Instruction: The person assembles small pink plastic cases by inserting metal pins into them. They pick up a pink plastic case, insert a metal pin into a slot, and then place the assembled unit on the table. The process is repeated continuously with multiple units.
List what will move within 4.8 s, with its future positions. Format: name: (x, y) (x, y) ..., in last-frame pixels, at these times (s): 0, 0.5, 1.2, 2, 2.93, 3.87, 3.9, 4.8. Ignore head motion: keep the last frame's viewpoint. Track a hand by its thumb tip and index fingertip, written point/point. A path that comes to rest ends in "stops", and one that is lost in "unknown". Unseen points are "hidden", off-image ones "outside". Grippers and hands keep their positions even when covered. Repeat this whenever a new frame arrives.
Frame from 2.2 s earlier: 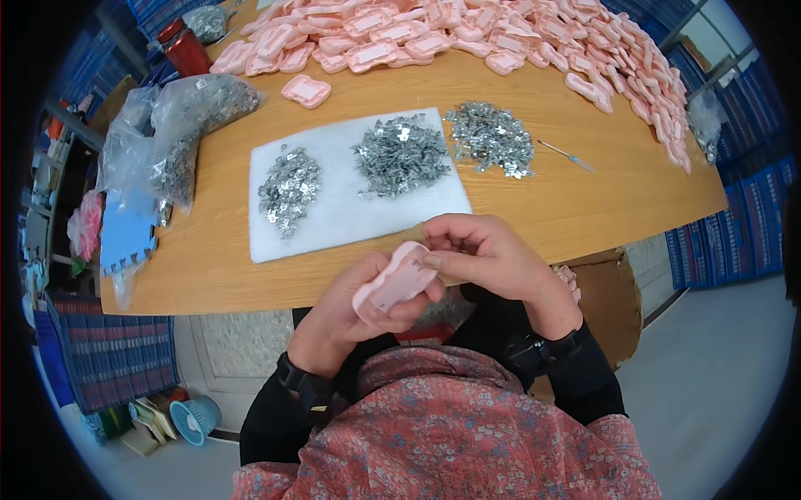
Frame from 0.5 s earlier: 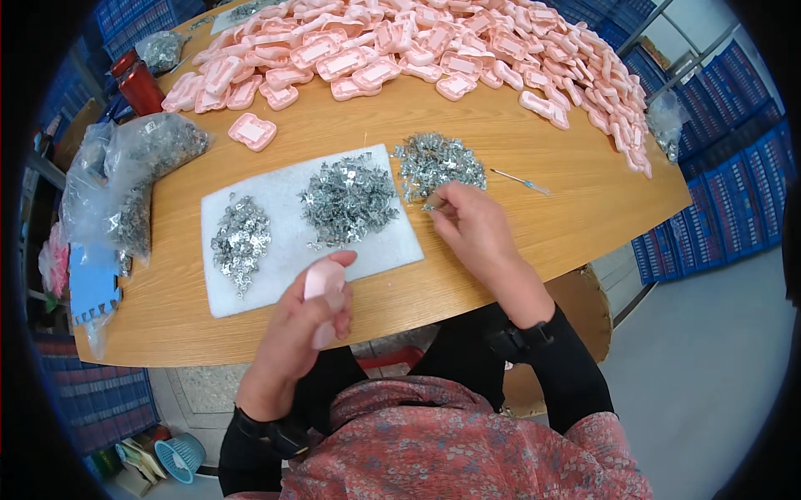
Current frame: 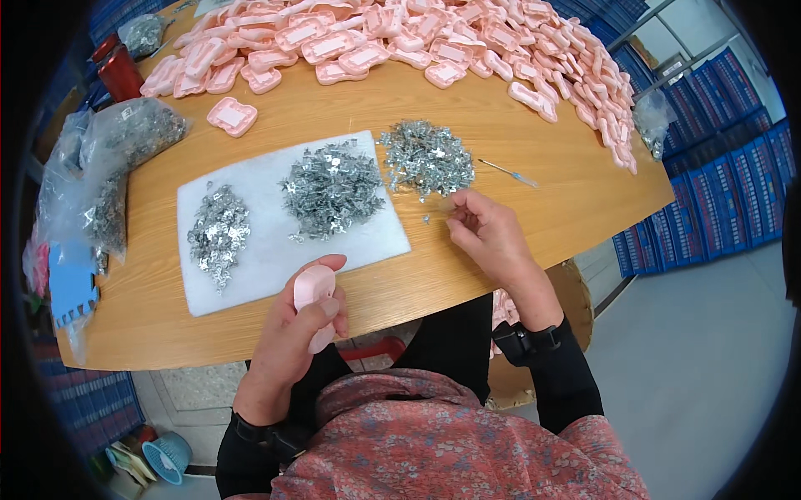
pink plastic case: (315, 304) (328, 301) (326, 289) (342, 308) (355, 314) (366, 312) (367, 314) (325, 316)
small metal pin: (427, 217) (406, 236) (357, 286) (357, 284) hidden hidden hidden hidden
left hand: (335, 303)/(340, 263) (342, 296)/(355, 257) (358, 294)/(353, 244) (311, 256)/(375, 270) (331, 263)/(382, 290) (334, 272)/(360, 262) (342, 279)/(361, 263) (321, 289)/(361, 291)
right hand: (449, 225)/(450, 208) (413, 239)/(421, 226) (373, 289)/(374, 270) (368, 283)/(372, 256) (365, 292)/(357, 272) (370, 279)/(372, 268) (370, 280)/(374, 268) (358, 298)/(359, 280)

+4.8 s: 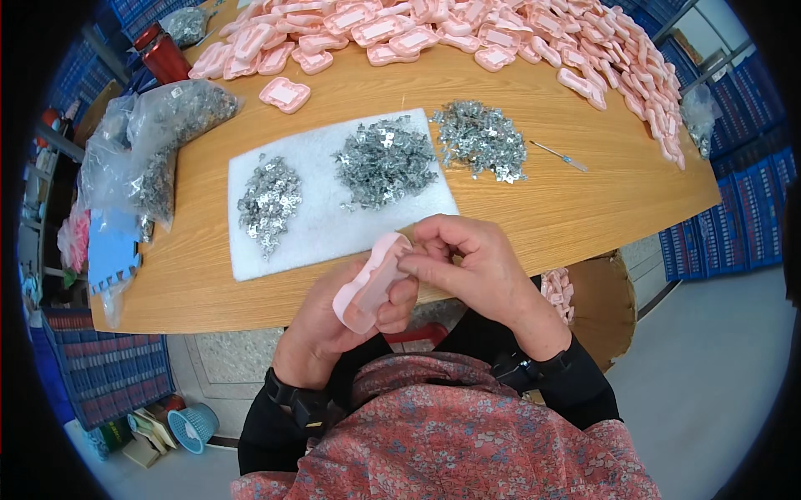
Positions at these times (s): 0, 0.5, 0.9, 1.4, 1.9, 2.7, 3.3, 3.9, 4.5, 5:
pink plastic case: (373, 282) (333, 310) (278, 309) (292, 284) (293, 284) (309, 279) (323, 286) (344, 289) (312, 299) (330, 295)
left hand: (371, 255)/(411, 259) (319, 284)/(352, 260) (268, 301)/(295, 274) (258, 261)/(299, 236) (258, 261)/(299, 237) (279, 254)/(317, 232) (297, 262)/(324, 236) (335, 276)/(331, 246) (302, 265)/(348, 268) (321, 264)/(366, 266)
right hand: (407, 266)/(410, 249) (379, 240)/(380, 227) (306, 201)/(303, 192) (308, 221)/(314, 208) (303, 231)/(312, 221) (313, 258)/(310, 248) (326, 250)/(330, 243) (340, 249)/(343, 238) (340, 270)/(339, 260) (356, 272)/(355, 253)

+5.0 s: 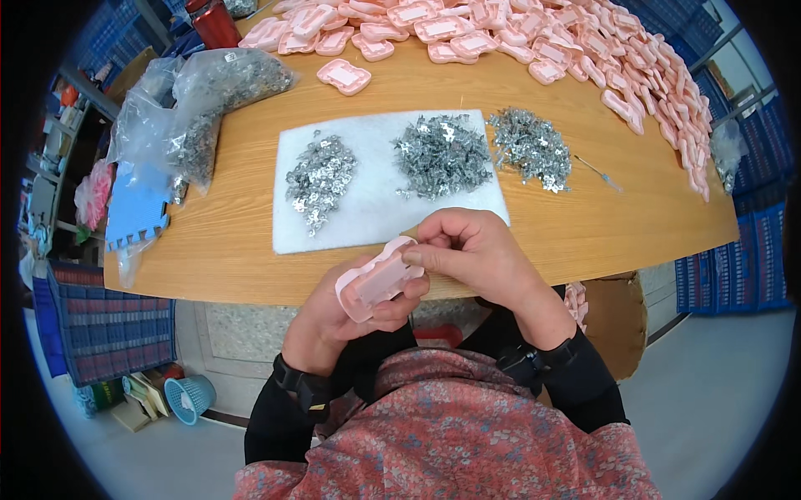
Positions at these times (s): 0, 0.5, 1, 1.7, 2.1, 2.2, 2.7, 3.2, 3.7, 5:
pink plastic case: (378, 278) (439, 235) (440, 289) (425, 272) (426, 271) (426, 271) (426, 271) (460, 219) (453, 233) (459, 233)
small metal pin: hidden hidden hidden hidden hidden hidden (532, 195) (515, 229) (492, 246) (512, 213)
left hand: (373, 245)/(418, 252) (408, 228)/(420, 209) (443, 259)/(465, 258) (415, 234)/(449, 244) (415, 234)/(448, 246) (415, 234)/(448, 246) (414, 233)/(448, 245) (490, 236)/(490, 206) (484, 249)/(478, 213) (451, 192)/(482, 200)
right hand: (409, 256)/(407, 239) (447, 270)/(463, 232) (516, 244)/(516, 224) (549, 199)/(551, 189) (546, 198)/(551, 191) (549, 204)/(555, 196) (540, 202)/(544, 192) (527, 231)/(532, 213) (511, 236)/(510, 223) (516, 213)/(506, 214)

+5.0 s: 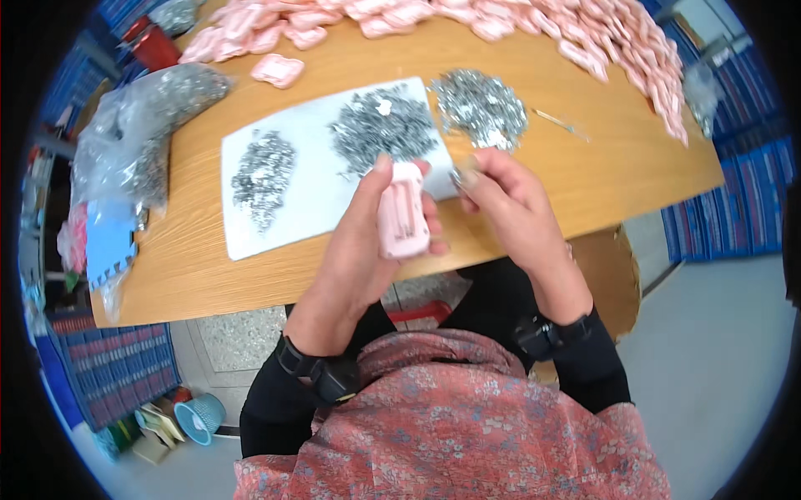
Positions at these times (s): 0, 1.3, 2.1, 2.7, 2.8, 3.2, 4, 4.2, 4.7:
pink plastic case: (402, 210) (406, 242) (407, 252) (423, 255) (422, 255) (365, 242) (364, 234) (361, 227) (382, 227)
small metal pin: (456, 179) (418, 209) hidden hidden hidden hidden hidden hidden hidden
left hand: (382, 168)/(423, 170) (373, 191)/(430, 201) (381, 196)/(424, 199) (414, 241)/(417, 209) (412, 239)/(418, 211) (361, 212)/(404, 205) (360, 204)/(399, 197) (356, 190)/(389, 185) (384, 192)/(420, 187)
right hand: (458, 178)/(449, 181) (429, 215)/(430, 197) (424, 225)/(415, 207) (430, 220)/(428, 209) (435, 216)/(433, 205) (436, 221)/(430, 207) (409, 243)/(411, 217) (404, 259)/(398, 241) (446, 262)/(450, 229)

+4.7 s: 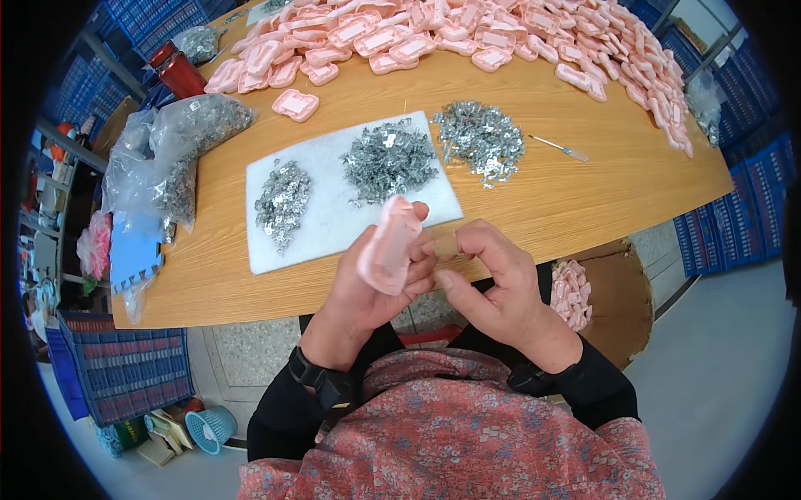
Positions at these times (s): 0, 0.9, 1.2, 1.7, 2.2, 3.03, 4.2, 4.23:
pink plastic case: (293, 106) (293, 106) (300, 106) (295, 99) (438, 189) (377, 131) (402, 224) (406, 224)
left hand: (392, 215)/(424, 210) (305, 98)/(313, 84) (302, 112)/(315, 95) (326, 125)/(326, 80) (447, 182)/(463, 169) (408, 131)/(413, 104) (433, 239)/(424, 206) (438, 235)/(429, 203)
right hand: (443, 276)/(445, 245) (608, 309)/(613, 295) (611, 278)/(612, 264) (549, 238)/(543, 231) (516, 232)/(510, 222) (529, 218)/(526, 206) (467, 219)/(472, 206) (464, 225)/(468, 211)

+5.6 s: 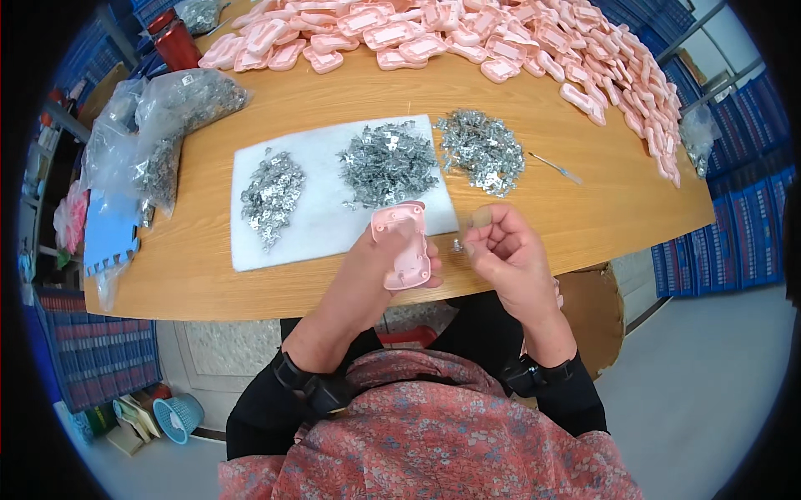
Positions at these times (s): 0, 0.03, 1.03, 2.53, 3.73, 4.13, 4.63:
pink plastic case: (402, 245) (401, 244) (403, 222) (407, 244) (403, 246) (401, 247) (401, 215)
small metal pin: (458, 246) (460, 243) (436, 226) (469, 240) (423, 244) (438, 235) (428, 249)
left hand: (412, 225)/(424, 214) (397, 214)/(423, 212) (370, 221)/(379, 191) (410, 237)/(421, 219) (376, 208)/(420, 200) (378, 210)/(421, 203) (372, 205)/(401, 177)
right hand: (468, 247)/(470, 224) (469, 245)/(472, 222) (444, 228)/(445, 200) (476, 237)/(482, 217) (431, 246)/(437, 233) (448, 235)/(455, 222) (438, 248)/(442, 230)

